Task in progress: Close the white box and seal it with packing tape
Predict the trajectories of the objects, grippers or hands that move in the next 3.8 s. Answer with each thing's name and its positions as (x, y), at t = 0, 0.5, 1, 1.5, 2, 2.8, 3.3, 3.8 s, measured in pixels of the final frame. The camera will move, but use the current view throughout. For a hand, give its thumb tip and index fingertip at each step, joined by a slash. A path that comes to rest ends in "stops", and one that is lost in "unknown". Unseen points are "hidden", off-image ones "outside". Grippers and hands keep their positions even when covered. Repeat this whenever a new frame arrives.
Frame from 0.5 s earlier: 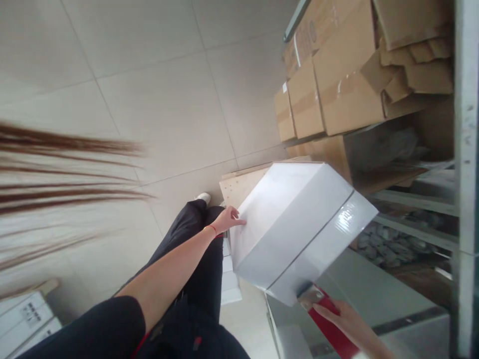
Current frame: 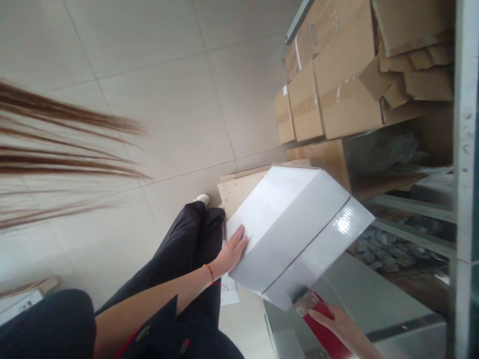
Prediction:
white cardboard box: (298, 235) (298, 235) (288, 225) (295, 222) (297, 215) (311, 225) (319, 230) (327, 236)
red tape dispenser: hidden (323, 315) (331, 314) (334, 307) (346, 298) (309, 263) (308, 264) (338, 267)
left hand: (245, 237)/(246, 229) (286, 256)/(289, 230) (370, 248)/(368, 242) (381, 218)/(374, 205) (380, 211)/(371, 196) (378, 242)/(368, 236) unknown

